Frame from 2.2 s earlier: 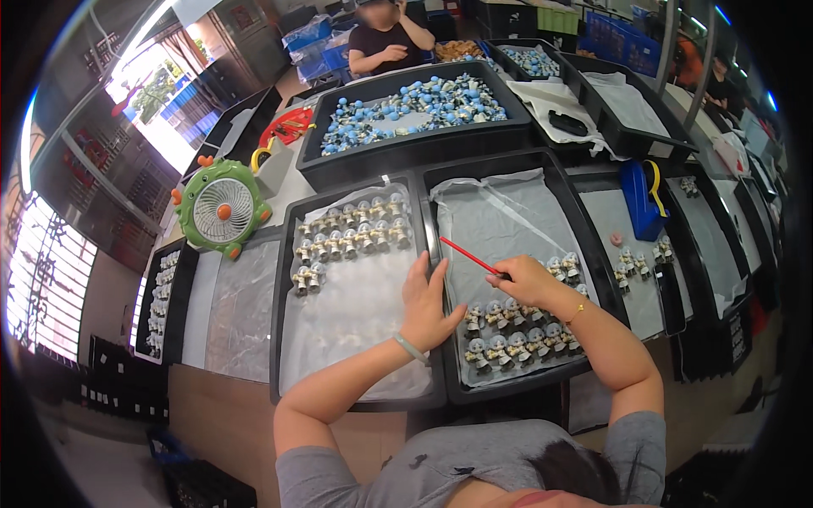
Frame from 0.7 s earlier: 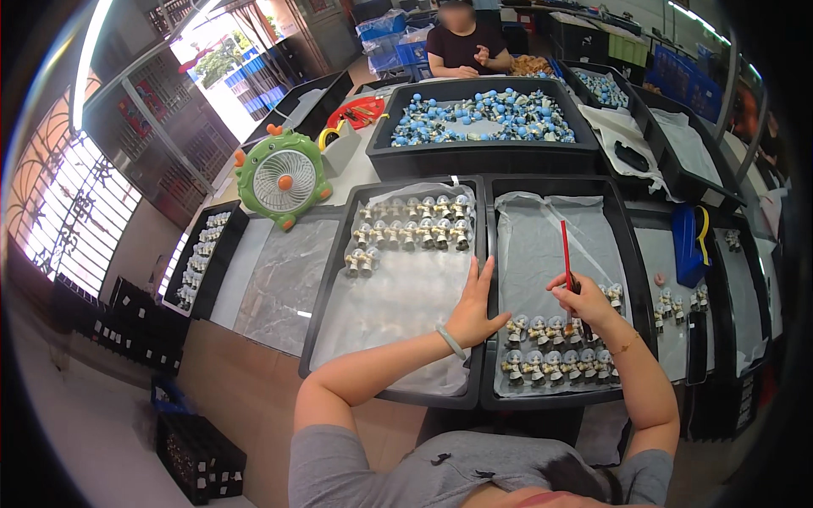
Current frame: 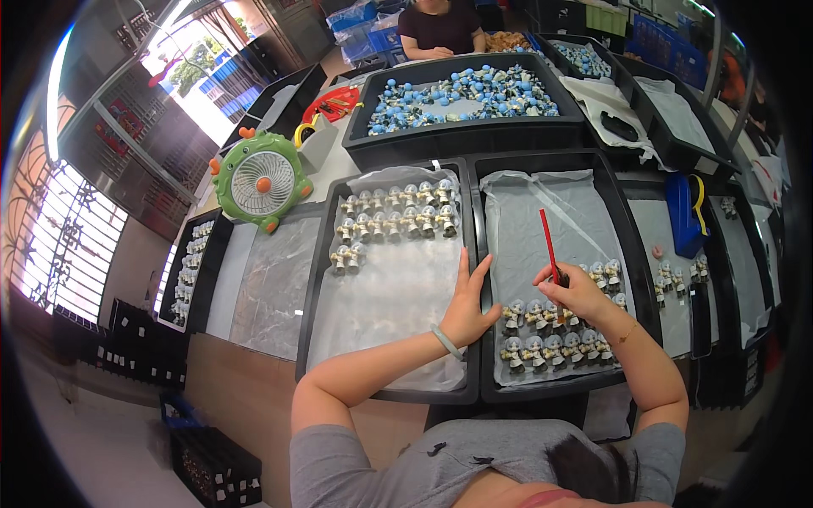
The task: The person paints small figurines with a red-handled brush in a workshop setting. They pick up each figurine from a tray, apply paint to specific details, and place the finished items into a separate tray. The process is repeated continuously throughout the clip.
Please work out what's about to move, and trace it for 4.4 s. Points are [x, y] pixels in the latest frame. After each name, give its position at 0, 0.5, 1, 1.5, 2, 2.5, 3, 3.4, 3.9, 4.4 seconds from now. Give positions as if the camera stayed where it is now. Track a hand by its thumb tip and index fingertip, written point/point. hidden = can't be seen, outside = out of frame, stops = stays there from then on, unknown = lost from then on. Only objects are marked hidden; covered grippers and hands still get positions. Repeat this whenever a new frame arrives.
red-handled brush: [551, 258] [564, 249] [658, 207] [631, 205] [606, 211] [609, 218] [610, 226] [596, 241] [581, 257] [578, 262]
slim black hand tool: [563, 279] [573, 269] [627, 258] hidden hidden hidden [607, 245] [584, 289] [564, 294] [560, 297]
white-robed figurine: hidden hidden hidden [545, 250] [453, 289] [439, 287] [451, 296] [468, 304] [471, 314] [473, 316]
right hand: [540, 287]/[539, 286] [554, 267]/[548, 270] [654, 200]/[635, 201] [621, 206]/[605, 213] [595, 216]/[580, 225] [597, 220]/[584, 229] [595, 230]/[584, 240] [584, 238]/[567, 248] [571, 252]/[553, 265] [566, 260]/[550, 272]

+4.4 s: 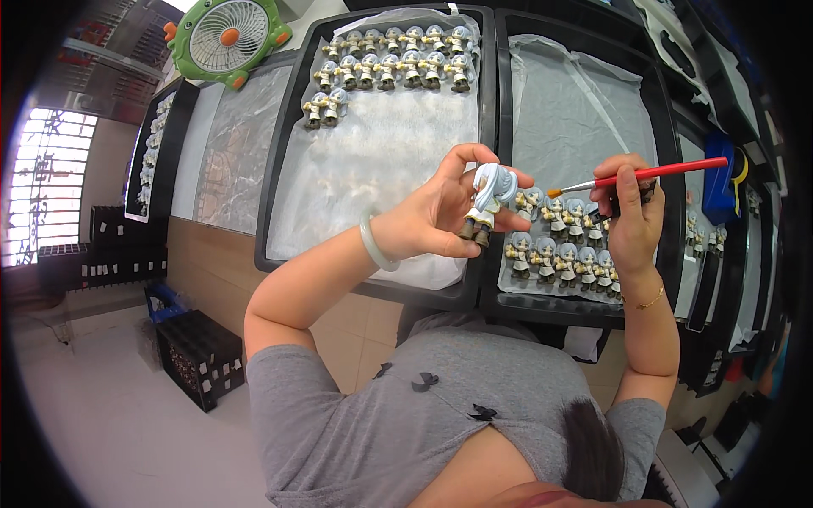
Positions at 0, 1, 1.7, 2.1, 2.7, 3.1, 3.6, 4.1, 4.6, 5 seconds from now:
red-handled brush: [639, 175] [613, 204] [705, 154] [705, 157] [680, 137] [681, 128] [670, 122] [677, 131] [653, 178] [640, 203]
slim black hand tool: [606, 210] [604, 225] [698, 164] [694, 170] hidden hidden hidden hidden [624, 207] [633, 209]
white-robed figurine: [489, 202] [493, 217] [566, 95] [557, 97] [559, 89] [561, 99] [499, 107] [453, 154] [507, 222] [515, 224]
left hand: [476, 255]/[498, 158] [484, 246]/[502, 185] [559, 106]/[572, 89] [548, 110]/[572, 82] [556, 115]/[568, 72] [556, 105]/[567, 87] [492, 96]/[498, 70] [454, 198]/[455, 108] [507, 246]/[517, 192] [508, 249]/[519, 200]
right hand: [625, 166]/[599, 172] [562, 219]/[551, 216] [693, 139]/[674, 138] [691, 143]/[670, 142] [666, 132]/[650, 130] [670, 128]/[650, 129] [661, 119]/[643, 120] [666, 125]/[651, 129] [633, 169]/[608, 155] [614, 203]/[593, 202]

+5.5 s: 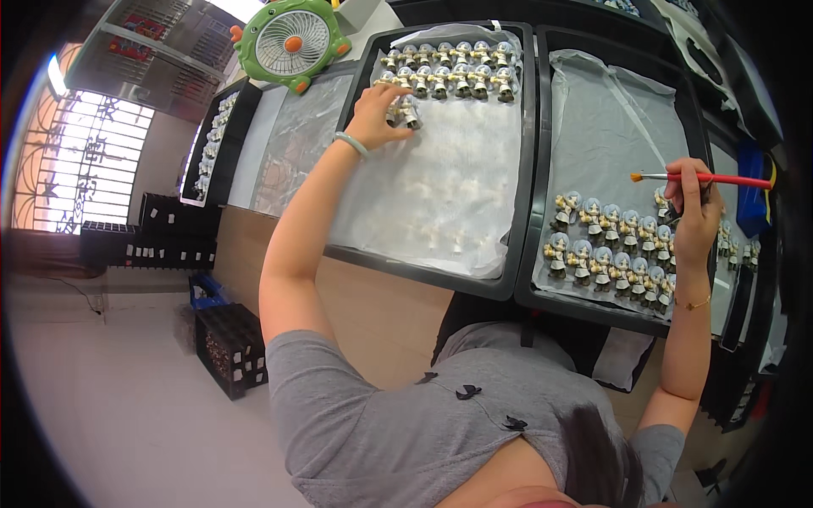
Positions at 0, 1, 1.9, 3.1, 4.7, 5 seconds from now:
red-handled brush: [701, 178] [757, 195] [720, 192] [681, 211] [711, 204] [706, 199]
slim black hand tool: [673, 207] [718, 212] [691, 215] [694, 225] [684, 227] [684, 214]
white-robed figurine: [664, 202] [664, 202] [586, 200] [585, 224] [441, 103] [435, 117]
left hand: [409, 128]/[409, 90] [646, 185]/[652, 168] [571, 240]/[603, 170] [569, 249]/[592, 188] [443, 126]/[440, 89] [432, 134]/[439, 99]
right hand: [687, 166]/[669, 165] [755, 180]/[739, 165] [713, 178]/[691, 175] [678, 209]/[652, 202] [692, 192]/[675, 196] [685, 187]/[667, 195]

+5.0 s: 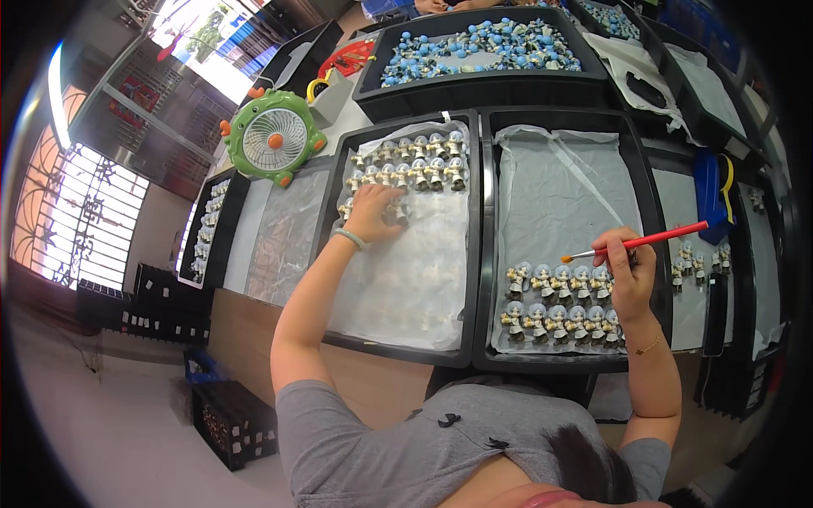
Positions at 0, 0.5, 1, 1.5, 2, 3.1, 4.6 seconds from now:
red-handled brush: [636, 243] [675, 232] [706, 217] [697, 224] [641, 239] [600, 265] [662, 230]
slim black hand tool: [615, 263] [640, 258] [663, 247] [659, 253] [613, 267] [594, 281] [630, 261]
white-robed figurine: [631, 248] [631, 248] [630, 253] [586, 224] [503, 272] [506, 292] [415, 204]
left hand: [398, 226]/[401, 194] [414, 208]/[421, 174] [616, 260]/[622, 243] [590, 213]/[597, 203] [493, 317]/[515, 231] [510, 325]/[517, 274] [415, 218]/[425, 180]
right hand: [612, 239]/[598, 250] [665, 221]/[643, 223] [704, 205]/[685, 193] [690, 212]/[670, 203] [634, 231]/[613, 233] [570, 275]/[563, 279] [646, 218]/[628, 225]

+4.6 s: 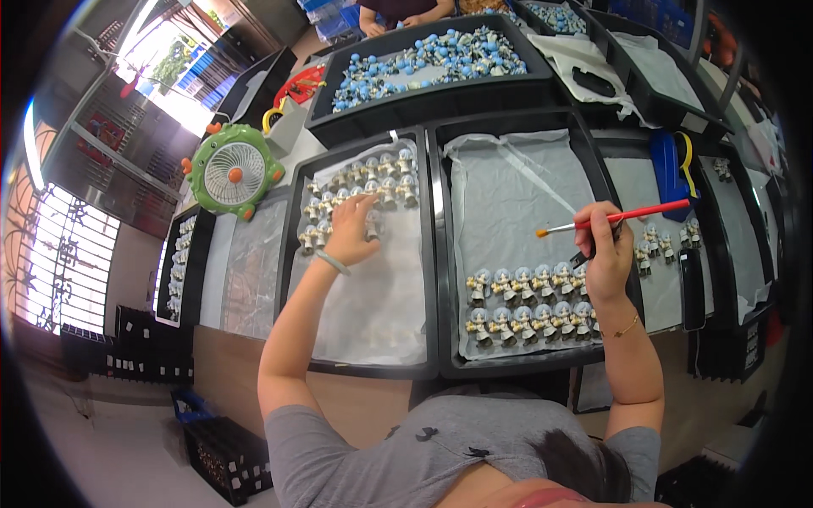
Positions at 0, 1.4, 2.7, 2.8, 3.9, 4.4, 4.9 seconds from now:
red-handled brush: [615, 217] [591, 225] [571, 257] [554, 293] [594, 241] [589, 241] [605, 240]
slim black hand tool: [586, 253] [568, 264] [571, 272] [557, 302] [563, 268] [564, 266] [577, 253]
white-robed figurine: [478, 287] [458, 273] [471, 292] [470, 293] [399, 207] [394, 222] [394, 225]
left hand: [373, 238]/[379, 200] [458, 315]/[472, 235] [473, 319]/[475, 265] [473, 318]/[473, 264] [419, 234]/[407, 190] [398, 239]/[396, 207] [396, 240]/[396, 206]
right hand: [597, 209]/[579, 219] [572, 221]/[557, 233] [539, 271]/[529, 278] [528, 288]/[523, 294] [577, 237]/[561, 249] [567, 238]/[555, 250] [582, 228]/[567, 235]

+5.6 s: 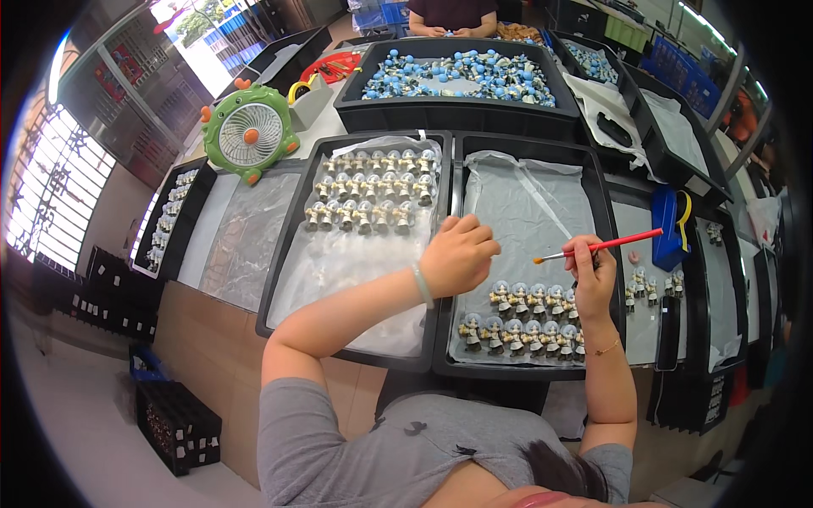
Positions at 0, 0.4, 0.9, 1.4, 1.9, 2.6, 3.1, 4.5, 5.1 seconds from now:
red-handled brush: [601, 245] [591, 244] [603, 256] [599, 256] [599, 261] [588, 270] [573, 280] [604, 256] [590, 248]
slim black hand tool: [593, 262] [584, 260] [596, 271] [594, 269] [574, 280] [589, 282] [566, 297] [594, 270] [581, 263]
white-robed figurine: [500, 297] [503, 297] [478, 271] [477, 284] [479, 291] [478, 294] [477, 299] [428, 216] [428, 216]
white-robed figurine: [520, 298] [520, 298] [520, 298] [520, 298] [520, 298] [520, 298] [520, 298] [520, 298] [504, 263]
left hand: [482, 263]/[494, 252] [501, 297]/[504, 281] [476, 273]/[494, 248] [469, 330]/[486, 242] [474, 318]/[495, 262] [479, 317]/[479, 273] [479, 317]/[474, 281] [496, 274]/[514, 251] [504, 271]/[514, 256]
right hand: [578, 242]/[565, 252] [569, 241]/[557, 250] [582, 249]/[567, 256] [578, 252]/[564, 259] [580, 256]/[566, 262] [572, 268]/[557, 271] [540, 286]/[535, 288] [578, 249]/[566, 258] [569, 245]/[556, 252]

